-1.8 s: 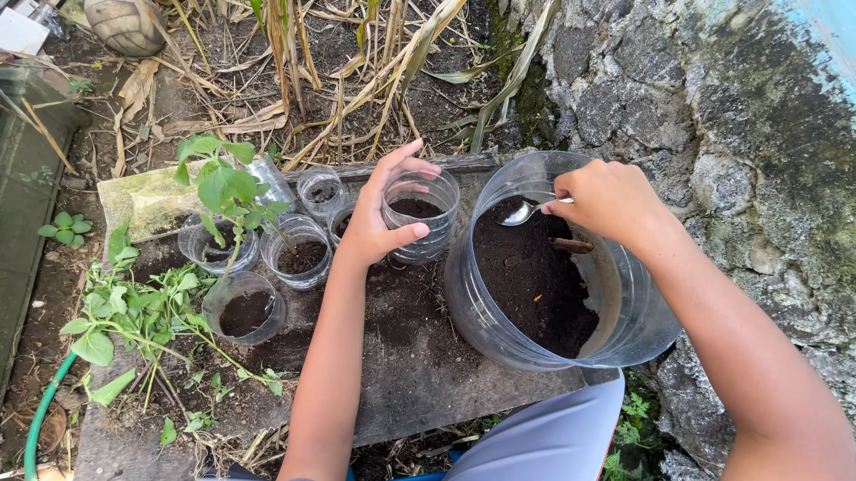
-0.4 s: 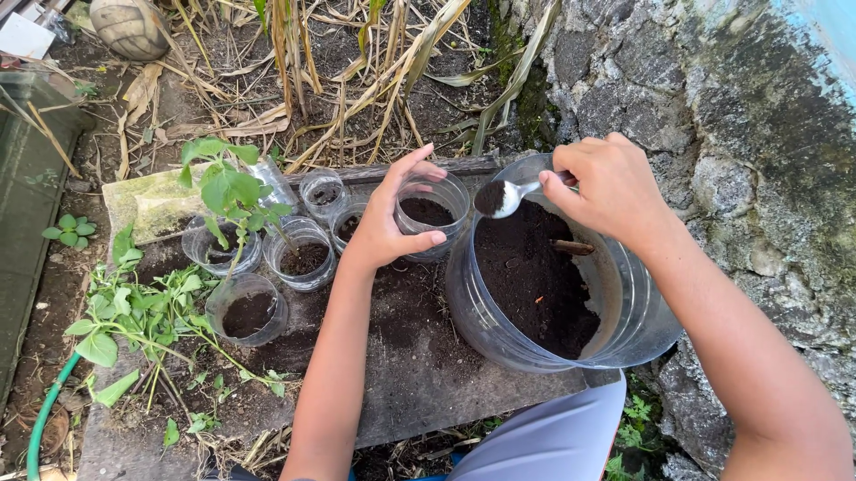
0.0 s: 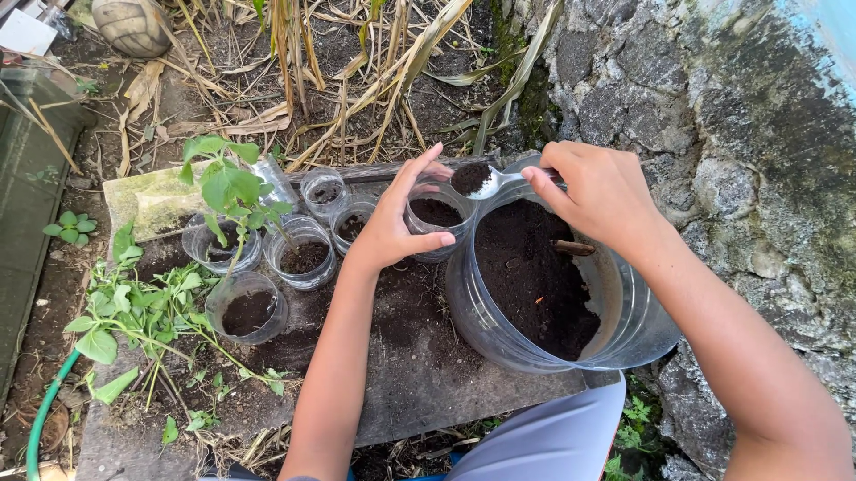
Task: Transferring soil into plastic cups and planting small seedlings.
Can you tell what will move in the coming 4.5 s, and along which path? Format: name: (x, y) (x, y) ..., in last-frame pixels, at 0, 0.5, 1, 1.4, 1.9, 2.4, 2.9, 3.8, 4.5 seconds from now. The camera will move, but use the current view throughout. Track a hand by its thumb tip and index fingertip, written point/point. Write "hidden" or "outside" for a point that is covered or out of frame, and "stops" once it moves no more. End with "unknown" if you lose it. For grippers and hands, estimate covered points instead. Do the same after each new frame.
metal spoon: (506, 178) (490, 179) (513, 168) (532, 215) (525, 237) (516, 242) (527, 226) (503, 168) (526, 223)
left hand: (454, 241)/(439, 144) (454, 241)/(427, 135) (441, 229)/(412, 131) (443, 228)/(416, 132) (447, 230)/(422, 136) (448, 232)/(423, 138) (445, 236)/(424, 139) (442, 245)/(432, 146) (442, 244)/(430, 143)
right hand: (527, 173)/(552, 176) (518, 190)/(525, 182) (539, 172)/(557, 172) (541, 190)/(571, 201) (527, 236)/(560, 226) (516, 240)/(545, 227) (528, 202)/(559, 206) (531, 177)/(540, 167) (540, 199)/(560, 209)

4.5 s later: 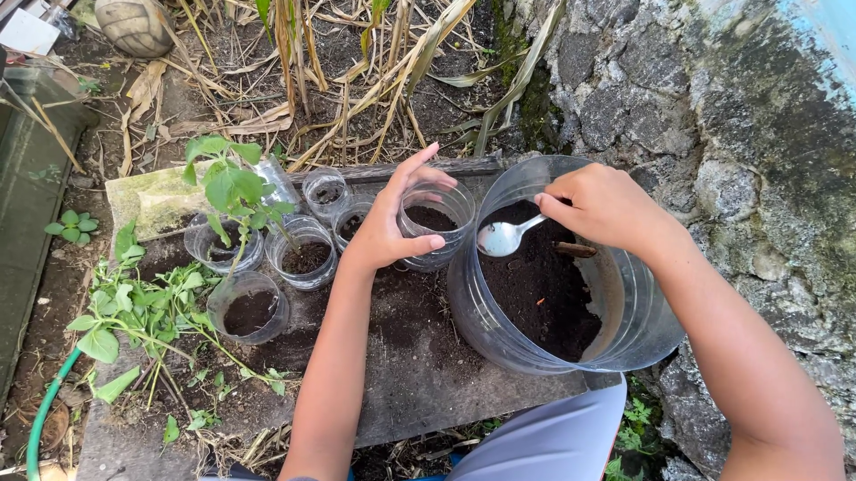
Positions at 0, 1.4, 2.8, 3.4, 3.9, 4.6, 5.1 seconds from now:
metal spoon: (527, 224) (513, 236) (488, 174) (527, 170) (534, 211) (541, 224) (541, 214)
right hand: (541, 201)/(560, 210) (523, 231)/(538, 224) (521, 184)/(523, 173) (548, 173)/(570, 169) (550, 205)/(571, 208) (553, 222)/(581, 227) (554, 214)/(576, 216)

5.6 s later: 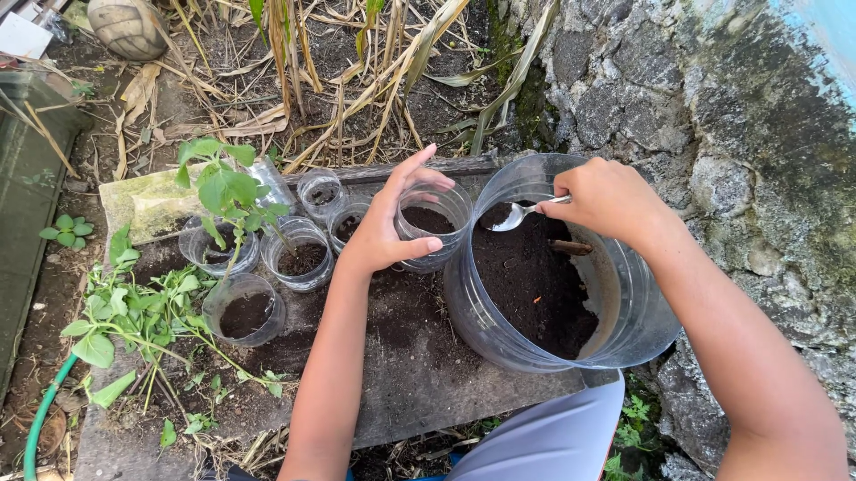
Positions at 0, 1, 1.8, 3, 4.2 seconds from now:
metal spoon: (531, 208) (523, 191) (482, 202) (533, 214) (524, 216)
ribbed clear plastic cup with soil: (431, 222) (432, 225) (431, 225) (405, 223) (417, 227)
left hand: (441, 246)/(430, 146) (441, 248)/(433, 146) (441, 252)/(432, 147) (390, 233)/(394, 132) (414, 240)/(416, 143)
right hand: (538, 212)/(566, 204) (534, 181)/(572, 183) (504, 203)/(526, 193) (568, 202)/(582, 216) (533, 219)/(558, 211)

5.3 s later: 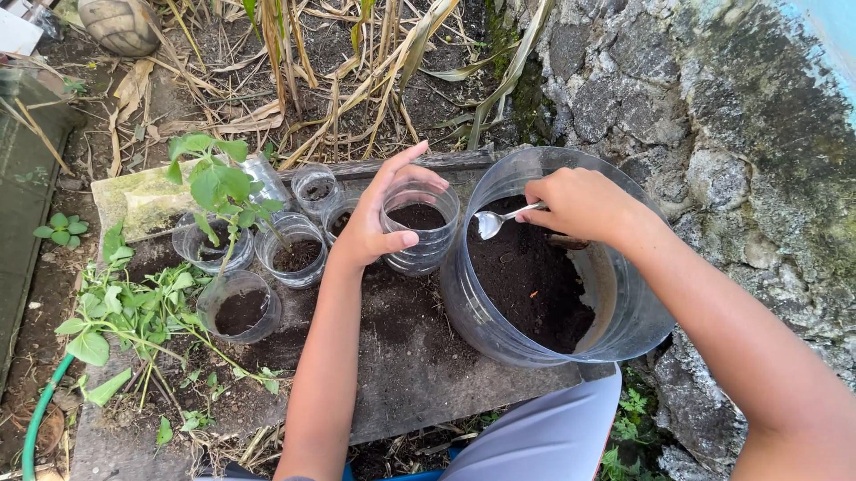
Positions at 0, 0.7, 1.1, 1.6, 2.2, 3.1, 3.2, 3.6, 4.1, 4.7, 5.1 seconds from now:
metal spoon: (510, 215) (520, 210) (517, 202) (520, 191) (523, 188) (460, 164) (452, 165) (442, 176) (440, 212) (443, 220) (448, 219)
ribbed clear plastic cup with soil: (419, 224) (419, 227) (421, 228) (412, 248) (401, 266) (413, 214) (412, 214) (411, 221) (405, 253) (412, 274) (409, 276)
left hand: (418, 239)/(422, 142) (416, 241)/(424, 144) (417, 246)/(426, 145) (410, 273)/(419, 163) (403, 295)/(404, 185) (429, 241)/(403, 130) (428, 242)/(405, 135) (421, 245)/(408, 139) (416, 278)/(400, 188) (423, 298)/(414, 227) (416, 298)/(414, 220)
right hand: (522, 217)/(541, 210) (537, 193)/(554, 191) (536, 183)/(553, 182) (538, 172)/(556, 173) (540, 167)/(560, 167) (479, 141)/(510, 136) (472, 147)/(504, 143) (461, 165)/(499, 161) (449, 200)/(479, 188) (455, 203)/(480, 188) (458, 200)/(482, 184)

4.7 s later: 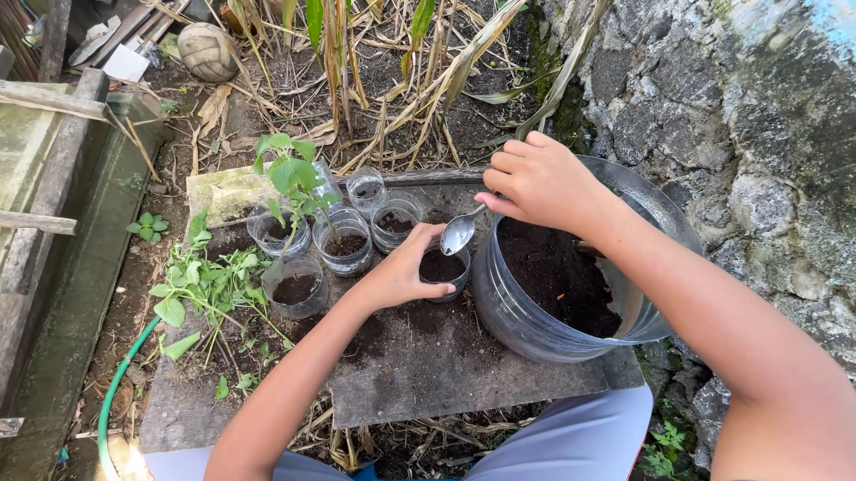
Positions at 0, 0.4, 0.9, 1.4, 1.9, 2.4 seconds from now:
metal spoon: (472, 216) (476, 215) (475, 215) (473, 216) (466, 207) (380, 221)
left hand: (452, 290)/(446, 226) (445, 288)/(446, 219) (410, 257)/(412, 190) (390, 254)/(398, 201) (341, 288)/(338, 251) (317, 317)/(306, 255)
right hand: (483, 201)/(506, 189) (486, 198)/(508, 185) (486, 198)/(505, 184) (483, 198)/(504, 186) (478, 195)/(500, 183) (396, 214)/(407, 195)

